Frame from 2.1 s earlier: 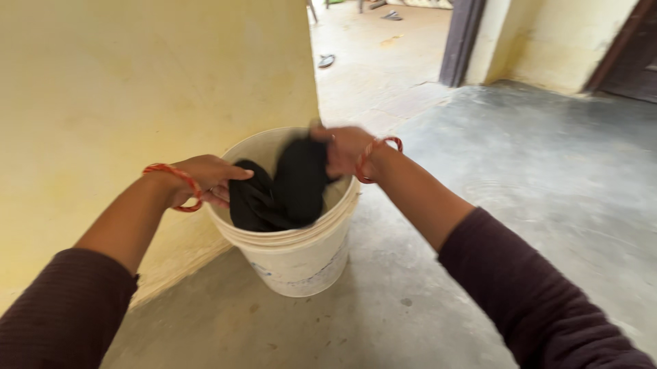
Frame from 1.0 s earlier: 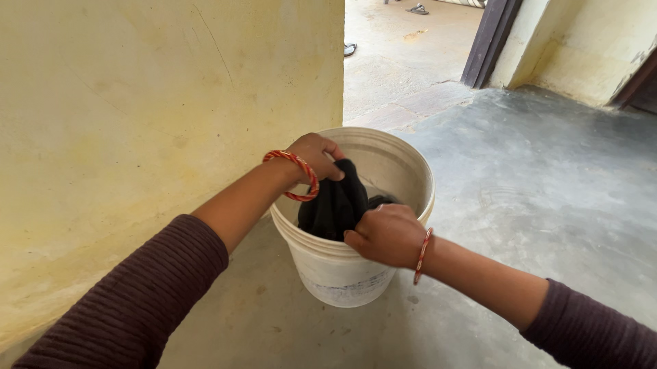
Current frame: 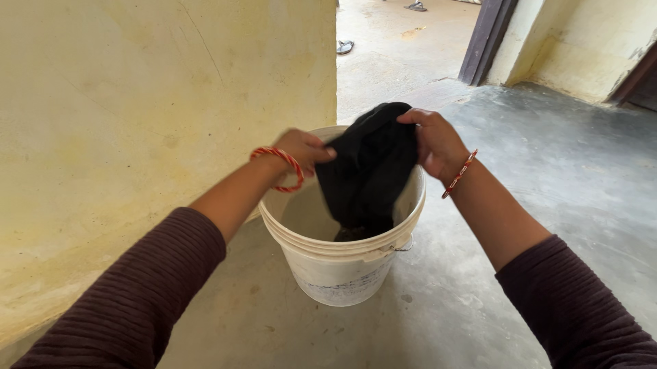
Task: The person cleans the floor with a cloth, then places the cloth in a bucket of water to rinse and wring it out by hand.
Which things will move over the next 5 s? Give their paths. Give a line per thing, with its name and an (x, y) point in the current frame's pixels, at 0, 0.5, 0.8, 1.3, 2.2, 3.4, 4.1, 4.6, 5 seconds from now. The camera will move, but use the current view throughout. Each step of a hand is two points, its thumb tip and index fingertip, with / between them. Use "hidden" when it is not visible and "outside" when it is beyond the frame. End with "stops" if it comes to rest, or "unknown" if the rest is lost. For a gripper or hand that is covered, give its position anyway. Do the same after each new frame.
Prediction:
black cloth: (368, 169) (350, 190) (353, 195) (372, 216) (369, 228) (368, 209) (358, 223) (366, 175) (373, 146)
left hand: (337, 159)/(328, 161) (335, 124)/(330, 132) (347, 121)/(342, 127) (333, 198)/(332, 179) (333, 218)/(326, 207) (334, 215)/(329, 204) (325, 201)/(326, 198) (370, 210)/(363, 171) (375, 222)/(365, 163)
right hand: (403, 119)/(395, 118) (365, 139)/(366, 132) (357, 184)/(341, 178) (350, 193)/(362, 182) (344, 236)/(355, 226) (350, 253)/(358, 245) (363, 210)/(371, 206) (374, 102)/(365, 113) (423, 42)/(410, 46)

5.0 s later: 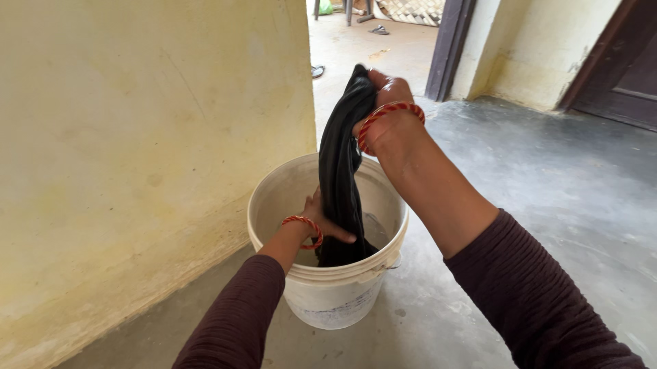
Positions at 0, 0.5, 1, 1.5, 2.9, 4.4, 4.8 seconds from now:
black cloth: (342, 169) (339, 216) (316, 184) (312, 166) (324, 181) (342, 195) (343, 192)
left hand: (351, 240)/(337, 185) (307, 204)/(301, 205) (290, 138)/(280, 125) (265, 142)/(269, 141) (288, 180)/(312, 172) (363, 242)/(366, 229) (359, 200)/(347, 192)
right hand: (374, 77)/(364, 81) (356, 157)/(360, 159) (340, 247)/(344, 194) (333, 201)/(330, 198) (346, 156)/(334, 158) (323, 184)/(327, 185) (333, 159)/(332, 166)

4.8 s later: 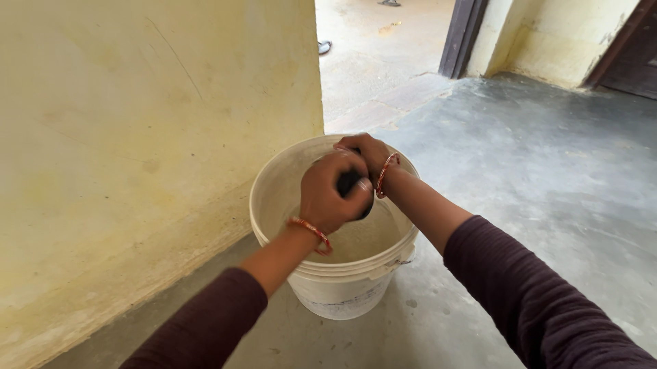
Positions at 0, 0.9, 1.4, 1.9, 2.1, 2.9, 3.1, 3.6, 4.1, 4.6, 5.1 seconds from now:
black cloth: (351, 182) (320, 169) (323, 147) (339, 173) (349, 191) (333, 207) (331, 206) (340, 199) (471, 190) outside outside
left hand: (369, 193)/(357, 184) (280, 133)/(328, 139) (303, 126)/(273, 96) (377, 218)/(381, 215) (386, 242)/(385, 240) (360, 238)/(354, 235) (355, 235)/(349, 235) (361, 235)/(356, 235) (439, 176)/(436, 170) (609, 213)/(581, 214) outside
right hand: (340, 145)/(339, 153) (296, 179)/(310, 168) (359, 101)/(353, 120) (325, 136)/(338, 155) (320, 155)/(336, 170) (310, 170)/(322, 186) (311, 172)/(320, 186) (323, 163)/(330, 179) (500, 129)/(486, 151) outside outside

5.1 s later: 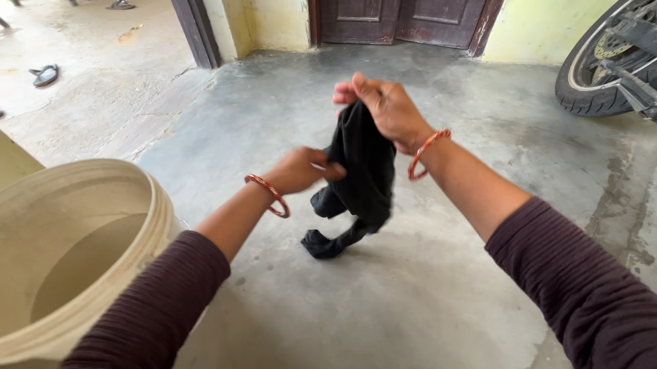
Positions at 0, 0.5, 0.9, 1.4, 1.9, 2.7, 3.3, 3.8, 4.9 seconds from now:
black cloth: (361, 174) (340, 170) (368, 214) (359, 237) (370, 128) (373, 251) (362, 242) (332, 230) (471, 277)
left hand: (342, 174)/(324, 174) (280, 65)/(282, 83) (344, 165)/(334, 144) (349, 167)/(327, 165) (325, 75)/(318, 52) (314, 262)/(306, 245) (290, 252)/(283, 201) (298, 242)/(282, 221) (324, 223)/(307, 207)
right hand: (359, 79)/(342, 93) (359, 96)/(357, 123) (388, 152)/(415, 167) (384, 220)/(390, 214) (456, 56)/(442, 27) (399, 261)/(398, 246) (327, 214)/(347, 191) (302, 212)/(298, 190) (460, 244)/(470, 266)

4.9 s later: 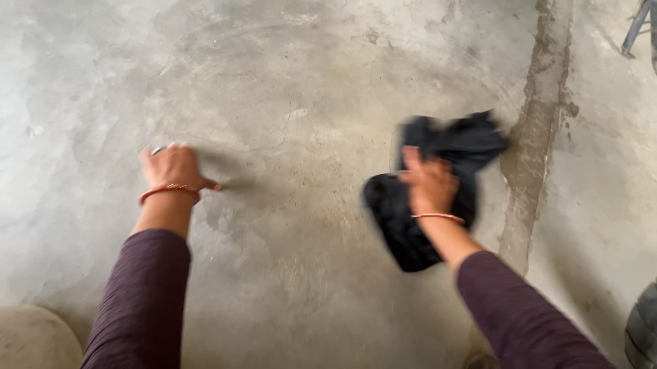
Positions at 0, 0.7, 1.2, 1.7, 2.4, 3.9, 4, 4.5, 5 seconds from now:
black cloth: (426, 190) (267, 187) (458, 172) (482, 225) (262, 181) (428, 206) (415, 195) (365, 202) (522, 227)
left hand: (224, 192)/(186, 178) (340, 167)/(321, 151) (368, 174)/(343, 141) (360, 181)/(350, 145) (384, 162)/(358, 144) (328, 211)/(322, 148) (326, 212)/(321, 148) (333, 218)/(308, 142) (448, 233)/(417, 154)
right hand: (407, 155)/(419, 170) (254, 187)/(242, 164) (471, 140)/(486, 128) (467, 210)/(486, 195) (264, 213)/(247, 194) (406, 158)/(423, 141) (380, 151)/(393, 133) (344, 177)/(341, 156) (567, 197)/(581, 202)

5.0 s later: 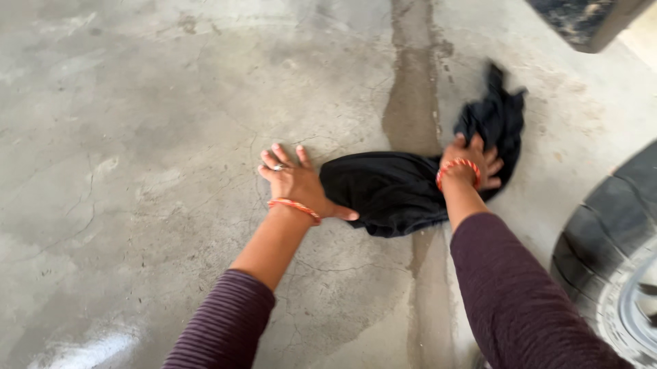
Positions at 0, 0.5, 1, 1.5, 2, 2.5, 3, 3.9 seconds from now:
black cloth: (431, 179) (485, 257) (300, 295) (279, 227) (402, 205) (383, 213) (358, 245) (310, 289)
left hand: (352, 221)/(295, 146) (343, 246)/(316, 174) (318, 228)/(290, 184) (304, 204)/(272, 165) (285, 223)/(255, 179) (268, 244)/(200, 179) (247, 265)/(204, 177) (163, 290)/(71, 226)
right hand: (459, 135)/(473, 135) (501, 237)/(522, 233) (254, 345)/(248, 305) (273, 187)/(268, 165) (384, 197)/(395, 177) (335, 152)/(338, 129) (344, 291)/(319, 267) (303, 365)/(267, 347)

